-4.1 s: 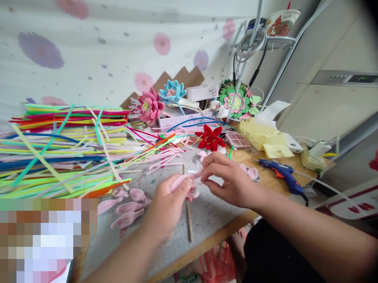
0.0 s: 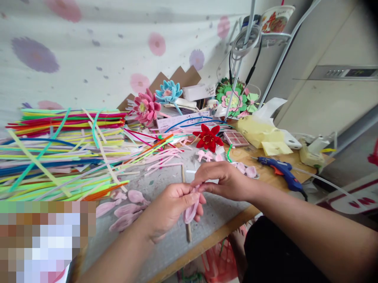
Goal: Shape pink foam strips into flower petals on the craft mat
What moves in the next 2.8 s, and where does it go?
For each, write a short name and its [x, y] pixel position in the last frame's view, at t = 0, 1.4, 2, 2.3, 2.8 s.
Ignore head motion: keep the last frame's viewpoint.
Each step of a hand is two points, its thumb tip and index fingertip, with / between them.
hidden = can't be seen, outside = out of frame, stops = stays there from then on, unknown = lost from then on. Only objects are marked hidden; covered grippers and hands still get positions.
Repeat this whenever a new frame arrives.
pink fuzzy petal: [191, 208] [186, 200] [191, 199] [191, 197] [187, 187]
left hand: [204, 194]/[204, 202] [198, 184]/[195, 198] [204, 197]/[203, 200] [202, 191]/[197, 200] [198, 183]/[195, 192]
right hand: [198, 191]/[192, 190] [200, 185]/[197, 189] [202, 188]/[203, 194] [200, 186]/[201, 190] [203, 186]/[204, 187]

